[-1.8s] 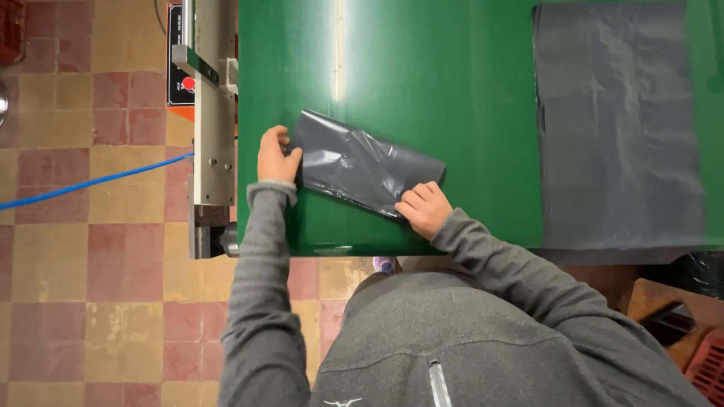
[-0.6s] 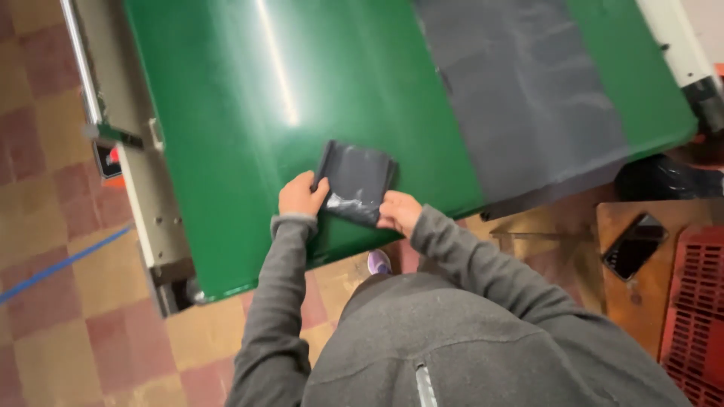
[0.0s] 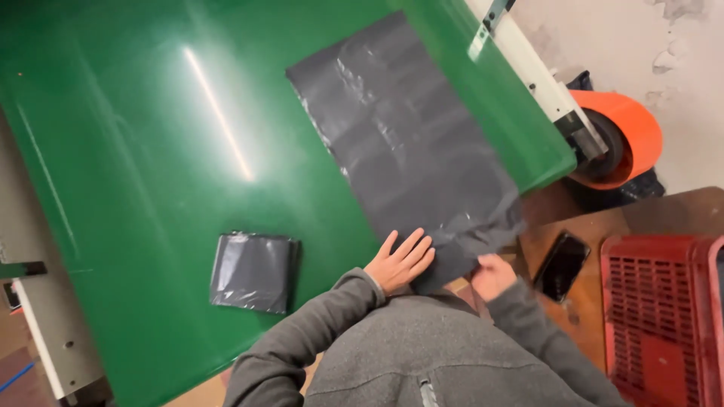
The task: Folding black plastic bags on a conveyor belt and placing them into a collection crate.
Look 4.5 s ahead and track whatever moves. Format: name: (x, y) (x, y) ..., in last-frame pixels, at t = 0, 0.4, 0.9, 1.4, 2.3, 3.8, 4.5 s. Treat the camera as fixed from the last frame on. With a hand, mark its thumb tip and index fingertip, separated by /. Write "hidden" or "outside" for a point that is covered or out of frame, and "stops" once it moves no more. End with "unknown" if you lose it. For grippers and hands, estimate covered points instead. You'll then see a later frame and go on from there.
black plastic bag: (255, 272) (255, 272) (255, 272) (255, 272) (255, 272) hidden (323, 277)
black plastic bag: (405, 153) (395, 131) (369, 143) (363, 123) (380, 153) (258, 263) (322, 268)
left hand: (412, 265)/(431, 246) (383, 200)/(381, 197) (296, 126)/(290, 129) (278, 126)/(314, 123) (379, 212)/(381, 205) (236, 254)/(212, 247) (317, 279)/(317, 258)
right hand: (480, 257)/(464, 240) (516, 165)/(520, 127) (379, 75)/(379, 50) (383, 77)/(381, 71) (388, 206)/(373, 188) (266, 260)/(273, 234) (331, 290)/(339, 243)

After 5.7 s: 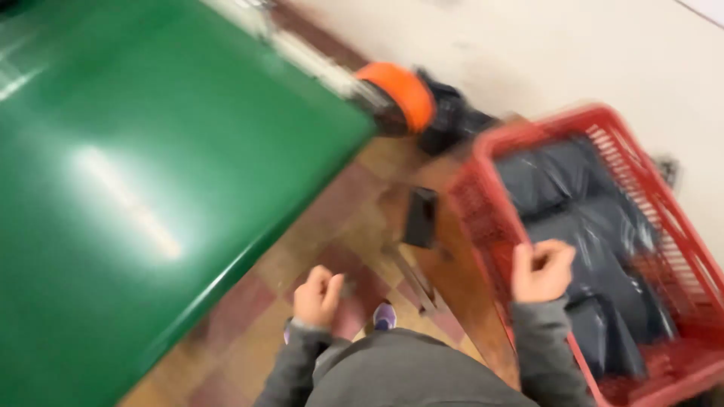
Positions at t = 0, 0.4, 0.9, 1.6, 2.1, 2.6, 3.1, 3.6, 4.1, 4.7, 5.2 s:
black plastic bag: hidden outside outside outside (74, 261) (49, 260) (30, 275) (54, 288) (84, 284) (139, 262) (142, 268)
left hand: (338, 276)/(330, 283) (211, 310)/(216, 324) (131, 358)/(95, 344) (81, 402)/(80, 391) (28, 273)/(31, 277) (2, 271)/outside (2, 301)/(43, 273) (31, 310)/(5, 304) (103, 340)/(98, 341) (98, 267)/(87, 279) (256, 243)/(265, 212)
right hand: (522, 245)/(539, 252) (247, 285)/(237, 264) (166, 325)/(132, 303) (186, 312)/(179, 307) (73, 206)/(74, 199) (95, 210)/(93, 197) (58, 245)/(46, 244) (123, 286)/(107, 286) (114, 339)/(91, 333) (178, 266)/(185, 264) (346, 189)/(323, 163)

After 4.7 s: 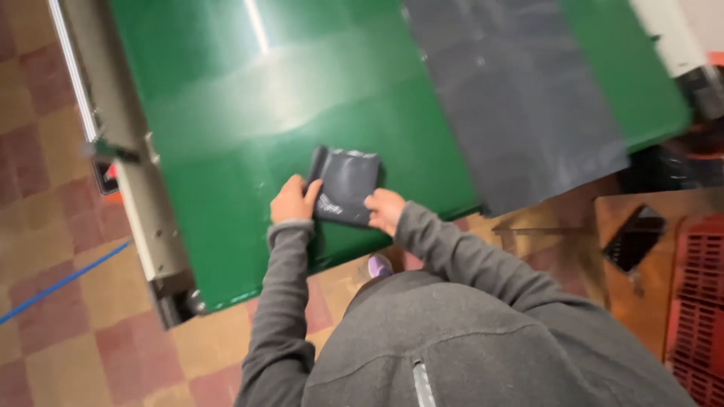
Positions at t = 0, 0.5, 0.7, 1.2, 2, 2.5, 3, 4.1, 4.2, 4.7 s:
black plastic bag: (346, 187) (341, 193) (341, 193) (341, 193) (341, 193) (341, 193) (341, 193) (341, 193) (341, 193) (365, 205)
black plastic bag: (515, 96) (515, 96) (504, 81) (473, 78) (467, 68) (484, 74) (498, 79) (520, 107) (458, 129) (365, 179)
left hand: (320, 181)/(304, 189) (491, 214)/(522, 186) (513, 199)/(526, 181) (383, 45)/(418, 40) (427, 26)/(407, 13) (395, 49)/(434, 52) (467, 121)/(468, 114) (492, 126)/(485, 115) (425, 146)/(414, 137) (333, 181)/(309, 171)
right hand: (366, 200)/(370, 201) (595, 186)/(598, 151) (620, 174)/(610, 152) outside (487, 1)/outside (558, 40)/(557, 32) (538, 100)/(528, 77) (529, 117)/(535, 94) (473, 136)/(472, 115) (369, 190)/(376, 164)

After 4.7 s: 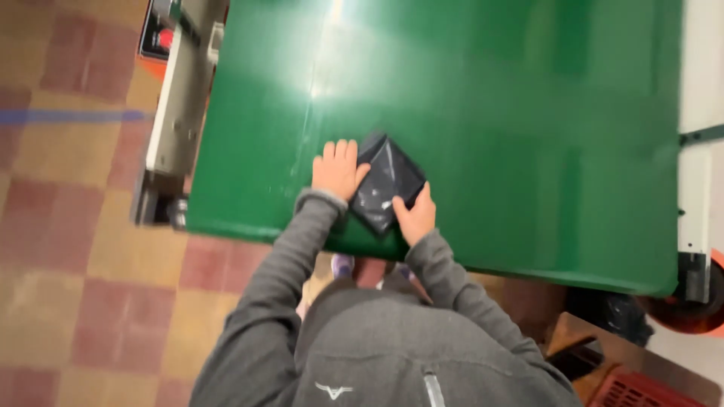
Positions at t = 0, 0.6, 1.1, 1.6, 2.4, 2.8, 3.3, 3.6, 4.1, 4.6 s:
black plastic bag: (388, 209) (425, 252) outside hidden hidden hidden hidden hidden hidden hidden
black plastic bag: (387, 183) (432, 250) outside outside hidden hidden hidden hidden hidden hidden
black plastic bag: hidden hidden hidden hidden hidden outside outside (306, 129) (306, 127) (310, 124)
left hand: (368, 168)/(352, 144) (417, 249)/(440, 236) (586, 381)/(622, 372) (519, 366)/(537, 353) (455, 367)/(464, 354) (303, 287)/(302, 257) (245, 250)/(238, 202) (219, 255)/(223, 243) (240, 59)/(232, 52) (267, 71)/(256, 54)
right hand: (395, 197)/(416, 177) (436, 263)/(459, 235) outside outside outside (345, 291)/(362, 255) (333, 265)/(338, 218) (358, 276)/(355, 264) (362, 84)/(368, 78) (353, 91)/(362, 75)

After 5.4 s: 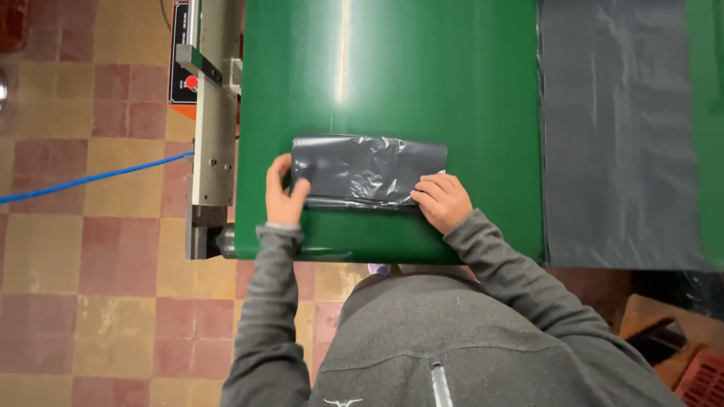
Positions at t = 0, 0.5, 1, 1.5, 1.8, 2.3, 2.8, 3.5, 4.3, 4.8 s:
black plastic bag: (369, 172) (392, 182) (430, 180) (410, 184) stops
black plastic bag: (618, 133) (618, 133) (618, 133) (618, 133) (622, 112) (587, 115) (558, 117) (586, 110) (575, 162) (598, 182)
left hand: (304, 179)/(292, 158) (349, 233)/(347, 231) (400, 167)/(383, 170) (539, 271)/(567, 237) (577, 248)/(588, 236) (530, 65)/(533, 70) (525, 62)/(512, 53) (533, 85)/(517, 81) (564, 138)/(554, 164) (595, 161)/(581, 153)
right hand: (420, 200)/(415, 193) (384, 237)/(367, 216) (445, 196)/(438, 195) (611, 275)/(642, 229) (686, 255)/(686, 229) (692, 69)/(697, 59) (598, 62)/(605, 40) (648, 137)/(646, 123) (589, 203)/(582, 194) (614, 204)/(609, 197)

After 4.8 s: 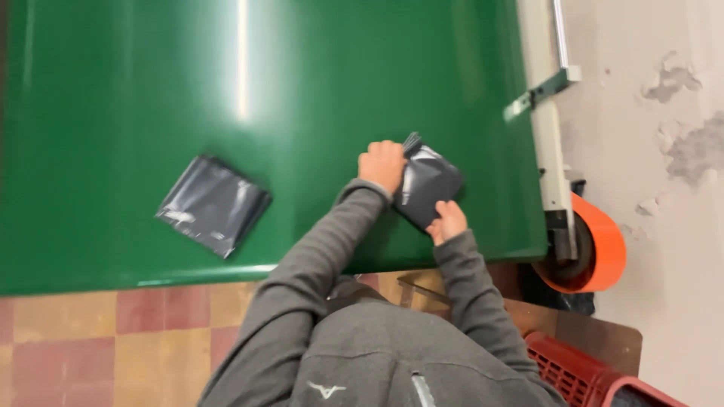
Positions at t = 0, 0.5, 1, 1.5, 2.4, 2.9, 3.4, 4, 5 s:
black plastic bag: (214, 206) (214, 206) (280, 246) (361, 296) hidden hidden hidden hidden hidden
black plastic bag: (428, 184) (284, 181) (277, 191) (359, 287) outside hidden hidden hidden hidden
black plastic bag: hidden hidden hidden hidden hidden hidden hidden outside (4, 182)
left hand: (409, 163)/(396, 156) (244, 179)/(232, 171) (252, 169)/(238, 156) (361, 294)/(373, 281) (446, 383)/(466, 370) (446, 395)/(457, 378) (371, 377)/(378, 362) (133, 331)/(112, 301) (29, 301)/(34, 292)
right hand: (438, 204)/(435, 198) (308, 201)/(314, 183) (277, 202)/(306, 175) (363, 301)/(376, 278) outside outside outside (183, 319)/(171, 285) (184, 289)/(182, 280)

